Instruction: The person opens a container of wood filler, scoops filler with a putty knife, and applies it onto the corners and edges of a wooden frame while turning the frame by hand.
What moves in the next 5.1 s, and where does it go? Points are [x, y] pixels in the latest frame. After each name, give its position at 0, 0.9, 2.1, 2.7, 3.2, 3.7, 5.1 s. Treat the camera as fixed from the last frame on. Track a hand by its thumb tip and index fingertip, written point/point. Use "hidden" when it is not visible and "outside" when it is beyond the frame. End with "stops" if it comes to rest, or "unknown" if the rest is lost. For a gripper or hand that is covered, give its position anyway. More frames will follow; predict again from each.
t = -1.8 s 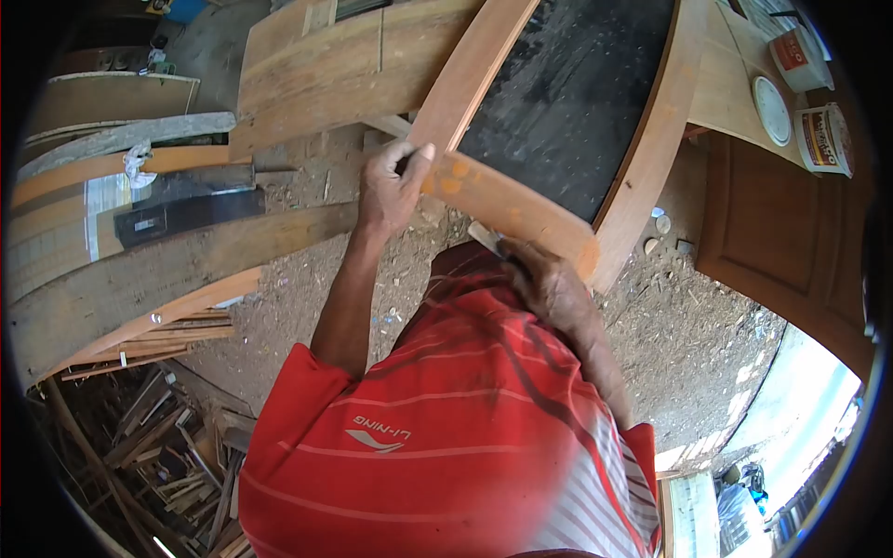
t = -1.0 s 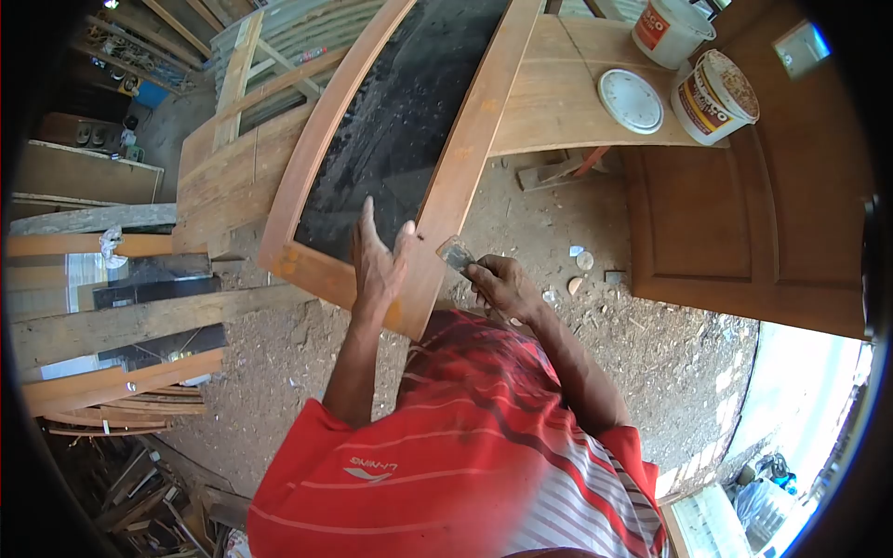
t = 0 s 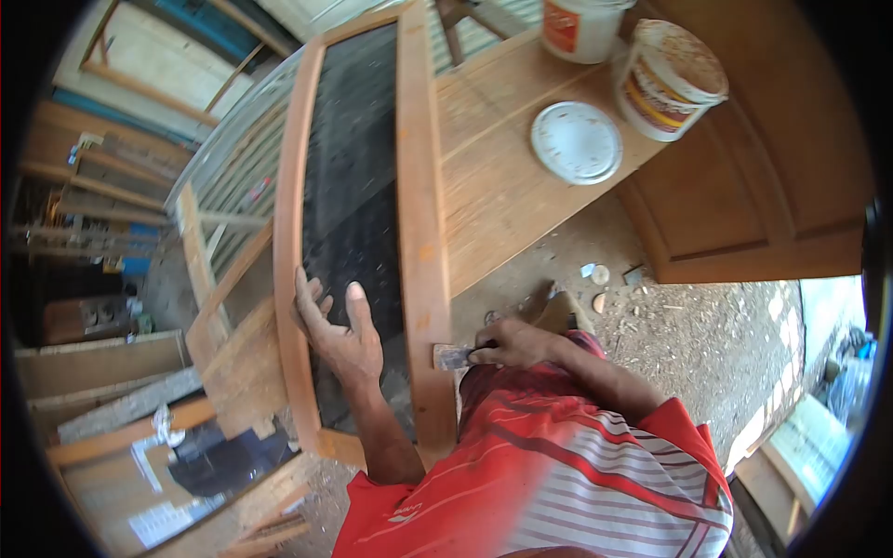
wooden frame with dark glass panel: [349, 209] [368, 140] [350, 201] [365, 153] [328, 279] [314, 357] [306, 398]
putty knife: [463, 357] [686, 30] hidden [701, 41] [604, 84] [314, 423] [326, 449]
left hand: [352, 288]/[300, 270] [431, 287]/[383, 295] [429, 259]/[398, 257] [428, 255]/[403, 252] [406, 327]/[371, 324] [370, 462]/[357, 475] [371, 456]/[360, 464]
right hand: [472, 361]/[486, 358] [696, 46]/[688, 37] [676, 66]/[681, 67] [705, 40]/[715, 52] [610, 81]/[601, 83] [321, 422]/[312, 419] [333, 450]/[321, 442]

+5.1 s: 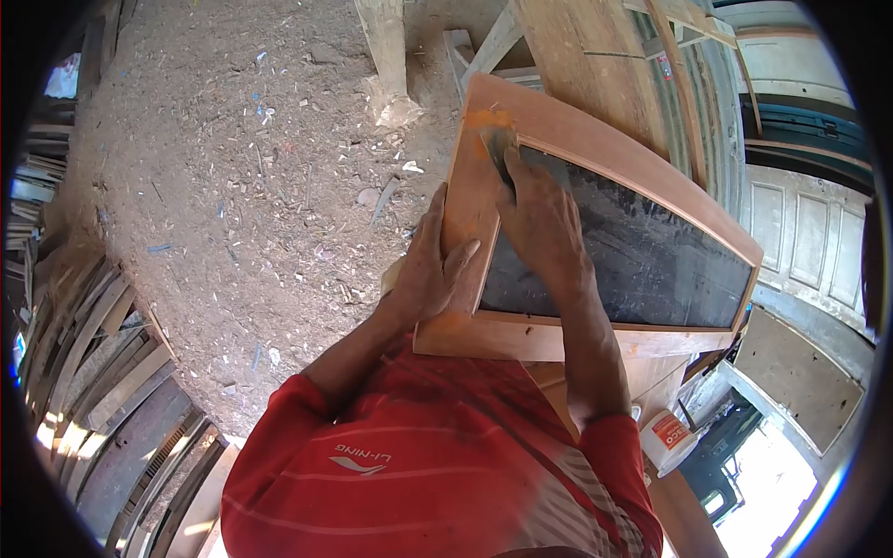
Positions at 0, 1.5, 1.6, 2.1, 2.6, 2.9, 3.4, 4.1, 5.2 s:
wooden frame with dark glass panel: [642, 258] [647, 267] [647, 262] [651, 265] [653, 284] [653, 286] [649, 294] [670, 250] [680, 326]
putty knife: [504, 162] [492, 138] [491, 151] [509, 169] [539, 205] [610, 306] [587, 410] [620, 506] [608, 443]
round white bucket lid: [635, 413] [635, 413] [635, 413] [635, 413] [635, 413] [635, 413] [635, 413] [635, 413] [610, 416]
left hand: [474, 243]/[438, 188] [472, 245]/[439, 187] [471, 243]/[441, 187] [474, 244]/[438, 185] [481, 247]/[449, 188] [485, 248]/[451, 190] [484, 246]/[451, 197] [435, 191]/[411, 148] [565, 300]/[565, 252]
right hand: [509, 188]/[515, 155] [496, 161]/[497, 133] [499, 173]/[501, 147] [512, 192]/[519, 158] [550, 218]/[546, 187] [606, 332]/[602, 311] [583, 423]/[579, 411] [614, 506]/[627, 504] [602, 441]/[603, 442]

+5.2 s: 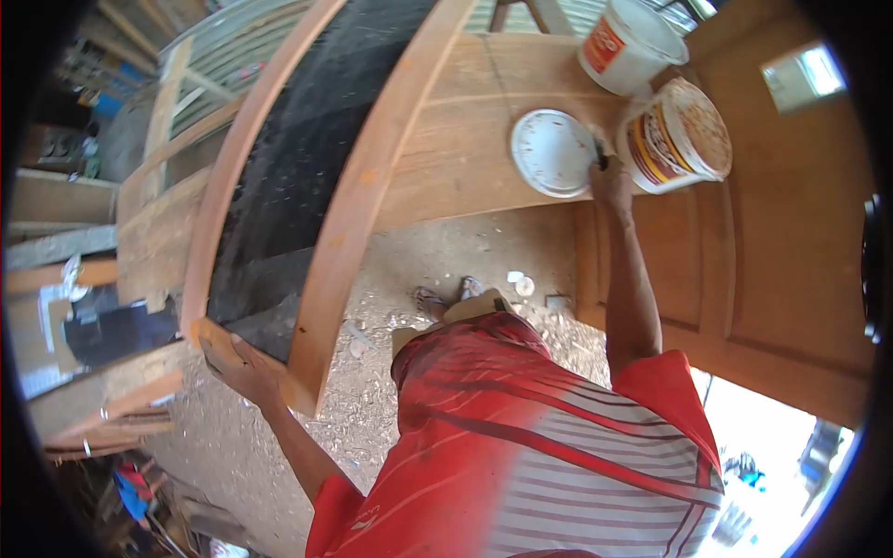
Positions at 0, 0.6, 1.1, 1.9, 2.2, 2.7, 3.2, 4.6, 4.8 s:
wooden frame with dark glass panel: [307, 139] [381, 79] [362, 80] [303, 177] [331, 210] [334, 250] [222, 198] [229, 126] [229, 109]
putty knife: [601, 153] [753, 155] [749, 151] [580, 276] [525, 270] [487, 238] [269, 132] [706, 67] [601, 66]
round white bucket lid: [554, 152] [711, 129] [702, 126] [702, 126] [702, 126] [702, 126] [702, 126] [655, 84] [525, 132]
left hand: [232, 333]/[206, 334] [527, 224]/[515, 192] [384, 258]/[358, 204] [352, 251]/[344, 205] [363, 296]/[355, 254] [400, 400]/[386, 362] [187, 424]/[147, 382] [82, 299]/[60, 290] [86, 241]/[55, 223]
right hand: [594, 164]/[602, 159] [746, 157]/[746, 161] [743, 149]/[744, 146] [576, 283]/[573, 267] [512, 280]/[508, 279] [470, 239]/[466, 248] [228, 162]/[241, 159] [704, 70]/[705, 72] [596, 80]/[601, 79]

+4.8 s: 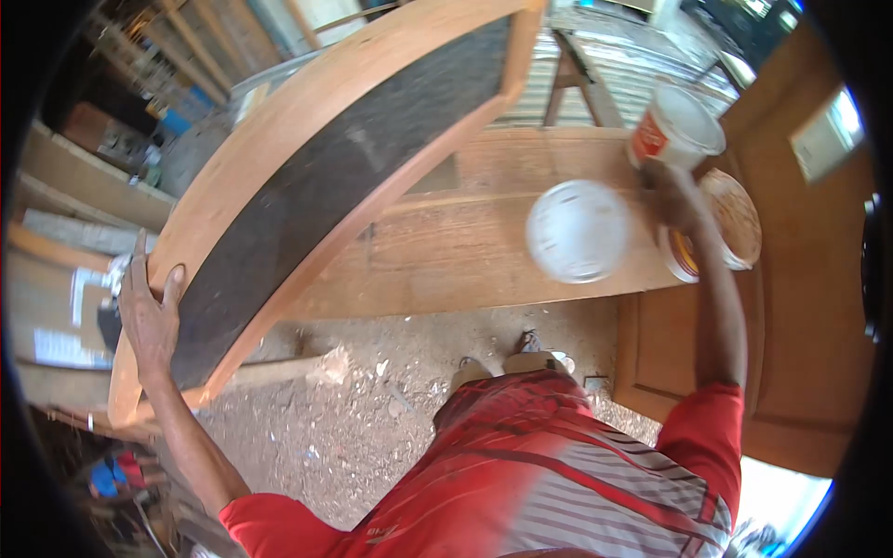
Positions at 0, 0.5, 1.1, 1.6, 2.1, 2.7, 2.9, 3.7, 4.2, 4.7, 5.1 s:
wooden frame with dark glass panel: [314, 181] [327, 164] [345, 150] [338, 140] [345, 136] [333, 147] [325, 163] [281, 193] [257, 209] [251, 212] [246, 217]
putty knife: [647, 173] [747, 203] hidden hidden hidden [750, 221] [732, 227] [466, 9] [382, 28] [362, 28] [369, 13]
round white bucket lid: [578, 230] [545, 250] stops
left hand: [167, 272]/[134, 244] [174, 228]/[148, 228] [168, 240]/[139, 237] [174, 227]/[147, 228] [176, 221]/[146, 230] [166, 225]/[136, 227] [175, 218]/[146, 228] [180, 213]/[152, 230] stops
right hand: [642, 187]/[646, 185] [737, 196]/[735, 186] [703, 248]/[702, 245] [700, 245]/[696, 240] [718, 230]/[718, 228] [751, 218]/[757, 234] [733, 230]/[736, 239] [471, 17]/[460, 21] [386, 36]/[383, 37] [384, 26]/[365, 24] outside/[379, 5]

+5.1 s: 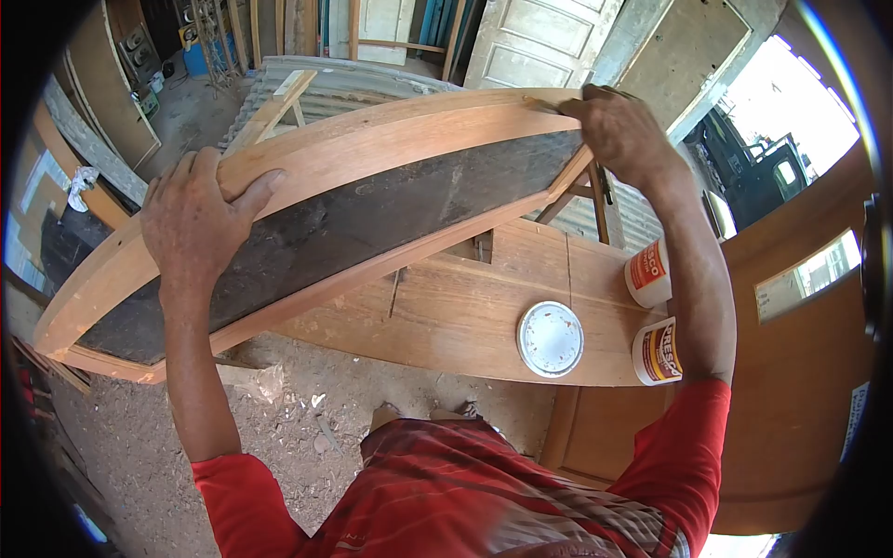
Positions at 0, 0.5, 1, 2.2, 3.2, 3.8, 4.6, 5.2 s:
wooden frame with dark glass panel: [356, 223] [295, 248] [279, 248] [376, 213] [311, 236] [196, 285] [145, 313] [129, 317]
putty knife: [565, 107] [404, 122] [387, 124] [556, 100] [553, 204] [183, 251] [200, 228] [139, 250]
left hand: [266, 180]/[216, 168] [271, 181]/[214, 174] [272, 186]/[215, 176] [268, 180]/[213, 169] [159, 249]/[111, 208] [102, 310]/[70, 280] stops
right hand: [594, 114]/[573, 105] [438, 137]/[418, 122] [439, 128]/[399, 122] [591, 109]/[566, 94] [559, 223]/[549, 199] [195, 284]/[177, 226] [195, 243]/[211, 232] [136, 267]/[148, 252]

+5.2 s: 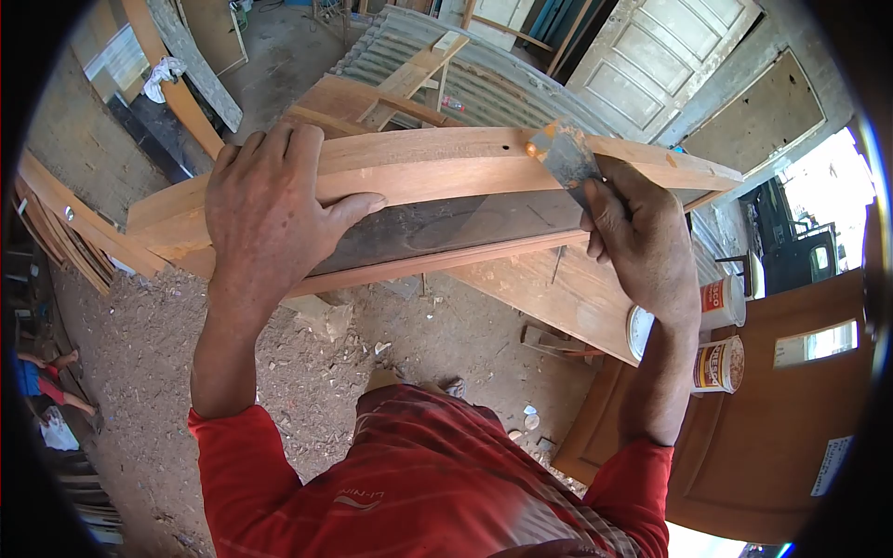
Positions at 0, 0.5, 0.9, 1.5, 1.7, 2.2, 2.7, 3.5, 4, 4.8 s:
wooden frame with dark glass panel: [446, 223] [440, 226] [433, 229] [425, 226] [423, 225] [402, 236] [486, 211] [598, 215] [586, 202] [573, 188]
putty knife: [579, 174] [527, 166] [516, 180] [528, 174] [523, 154] [561, 184] [564, 278] [647, 334] [594, 302] [617, 313]
left hand: [355, 206]/[309, 148] [357, 205]/[309, 148] [362, 204]/[311, 154] [359, 205]/[310, 158] [361, 206]/[309, 156] [365, 196]/[311, 147] [351, 186]/[328, 124] [462, 180]/[438, 117] [450, 162]/[428, 105] [431, 145]/[418, 104]
right hand: [594, 192]/[583, 180] [556, 204]/[539, 165] [565, 214]/[545, 173] [568, 213]/[549, 174] [569, 203]/[543, 159] [610, 219]/[579, 176] [554, 287]/[555, 263] [648, 352]/[643, 340] [599, 319]/[591, 300] [620, 326]/[613, 316]

